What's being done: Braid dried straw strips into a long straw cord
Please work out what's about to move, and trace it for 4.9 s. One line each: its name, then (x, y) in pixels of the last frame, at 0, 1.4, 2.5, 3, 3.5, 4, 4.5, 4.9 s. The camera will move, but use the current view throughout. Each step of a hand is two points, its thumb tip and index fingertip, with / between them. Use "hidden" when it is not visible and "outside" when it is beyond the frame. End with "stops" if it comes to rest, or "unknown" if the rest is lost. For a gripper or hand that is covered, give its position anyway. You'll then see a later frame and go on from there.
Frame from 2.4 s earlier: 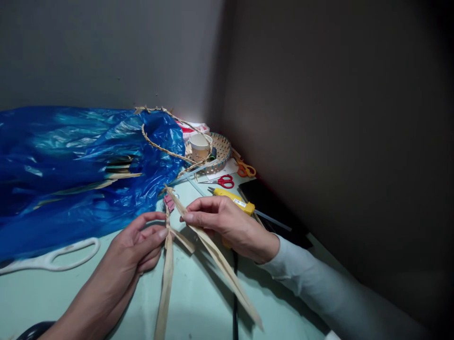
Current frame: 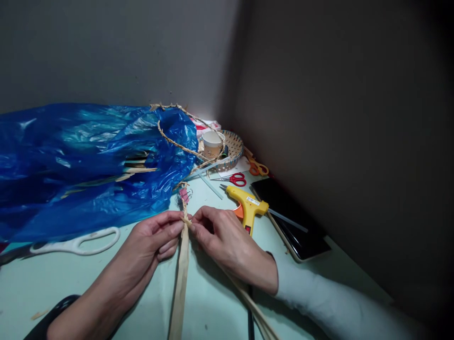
braided straw cord: (185, 231) (188, 223) (179, 238) (177, 239) (180, 238) (180, 233) stops
dried straw strip: (233, 281) (197, 295) (236, 283) (240, 291) (233, 289) (229, 283) (230, 264) (231, 260)
left hand: (191, 226)/(188, 220) (191, 221)/(186, 229) (186, 231)/(183, 227) (187, 230)/(178, 231) (182, 233)/(181, 235) (179, 234)/(180, 243) (178, 224)/(176, 233) (184, 234)/(186, 238)
right hand: (191, 225)/(194, 233) (193, 229)/(198, 238) (183, 228)/(185, 247) (182, 231)/(184, 246) (184, 231)/(188, 239) (183, 228)/(186, 235) (183, 223)/(189, 231) (183, 220)/(190, 231)

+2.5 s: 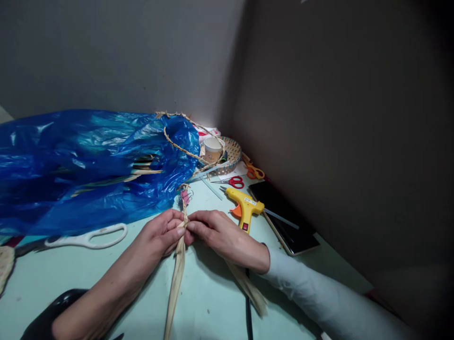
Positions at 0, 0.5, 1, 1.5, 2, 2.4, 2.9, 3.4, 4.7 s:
dried straw strip: (236, 271) (239, 278) (233, 277) (230, 270) (230, 254) (231, 249) (229, 250) (227, 250) (238, 262)
left hand: (191, 225)/(187, 222) (191, 225)/(183, 226) (186, 228)/(186, 230) (185, 228)/(185, 237) (183, 220)/(181, 228) (188, 228)/(189, 233) (189, 222)/(187, 234) (188, 220)/(184, 236) (191, 215)/(188, 223)
right hand: (187, 222)/(189, 241) (187, 225)/(189, 240) (188, 227)/(191, 233) (188, 223)/(191, 229) (188, 218)/(194, 225) (188, 215)/(194, 226) (186, 215)/(192, 227) (184, 217)/(188, 228) (183, 224)/(189, 237)

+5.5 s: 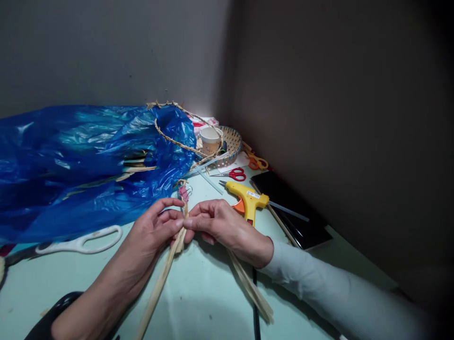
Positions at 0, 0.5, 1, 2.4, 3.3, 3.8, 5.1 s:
left hand: (189, 219)/(182, 205) (190, 222)/(184, 203) (186, 233)/(185, 242) (195, 228)/(189, 237) (180, 226)/(179, 229) (186, 229)/(177, 225) (191, 230)/(187, 245)
right hand: (176, 221)/(188, 232) (188, 223)/(191, 230) (186, 222)/(186, 229) (197, 227)/(201, 239) (172, 259)/(185, 239) (177, 231)/(182, 243) (184, 232)/(184, 243)

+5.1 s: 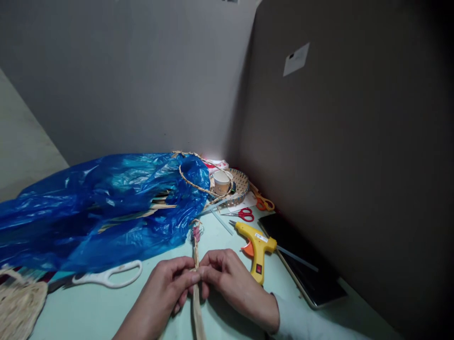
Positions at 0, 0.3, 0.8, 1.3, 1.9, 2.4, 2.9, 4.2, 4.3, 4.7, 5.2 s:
braided straw cord: (196, 268) (195, 268) (196, 263) (199, 266) (197, 270) (199, 269) (197, 273) (197, 269) (200, 268) (202, 262) (205, 279)
tapered dried straw strip: hidden hidden hidden hidden hidden hidden hidden (153, 210) (153, 210) (143, 209) (132, 207)
right hand: (199, 272)/(199, 285) (201, 272)/(198, 288) (201, 283)/(201, 275) (207, 268)/(202, 278) (205, 266)/(203, 277) (202, 270)/(203, 277) (207, 268)/(205, 278) (208, 265)/(208, 278) (204, 249)/(207, 259) (154, 215)/(155, 205) (159, 211)/(160, 201)

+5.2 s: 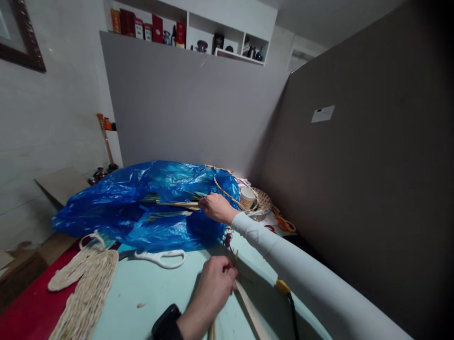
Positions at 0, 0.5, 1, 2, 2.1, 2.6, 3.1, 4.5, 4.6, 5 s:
braided straw cord: (236, 280) (235, 274) (237, 273) (237, 272) (238, 274) (236, 267) (238, 269) (240, 279) stops
tapered dried straw strip: (183, 204) (192, 193) (268, 257) (261, 276) (261, 277) (264, 281) (262, 284) (257, 284) stops
left hand: (242, 267)/(237, 263) (238, 264)/(236, 273) (247, 262)/(237, 270) (246, 266)/(236, 273) (245, 265)/(236, 273) (243, 264)/(234, 278) (244, 267)/(237, 277) (248, 272)/(238, 283) stops
right hand: (198, 212)/(198, 204) (208, 199)/(208, 206) (255, 268)/(257, 265) (249, 263)/(249, 272) (250, 265)/(250, 273) (251, 275)/(252, 276) (251, 278)/(254, 276) (246, 272)/(244, 283) (246, 273)/(245, 284) (246, 275)/(250, 286)

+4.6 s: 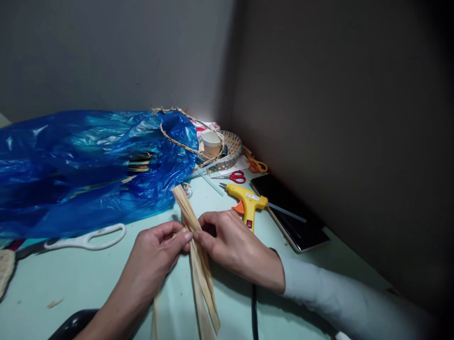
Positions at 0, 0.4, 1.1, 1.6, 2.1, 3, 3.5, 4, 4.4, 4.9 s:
braided straw cord: (189, 242) (188, 243) (187, 244) (183, 257) (183, 254) (187, 246) (179, 236) (179, 228) (183, 233) (183, 233)
tapered dried straw strip: (199, 250) (197, 251) (195, 251) (183, 230) (188, 258) (197, 252) (213, 248) (194, 233) (191, 242) (189, 238)
dried straw strip: hidden hidden hidden (213, 199) (292, 168) (302, 200) stops
left hand: (198, 234)/(188, 244) (197, 232)/(188, 243) (196, 231)/(188, 239) (195, 234)/(187, 240) (191, 231)/(180, 245) (188, 225)/(184, 239) (186, 227)/(183, 237) (187, 227)/(182, 239) (190, 229)/(183, 244) (191, 231)/(182, 244)
right hand: (195, 233)/(197, 244) (197, 235)/(203, 244) (196, 232)/(202, 239) (222, 210)/(225, 219) (302, 177)/(304, 179) (201, 258)/(200, 259) (187, 219)/(195, 223) (203, 239)/(204, 246) (201, 253)/(203, 260) (197, 257)/(198, 261)

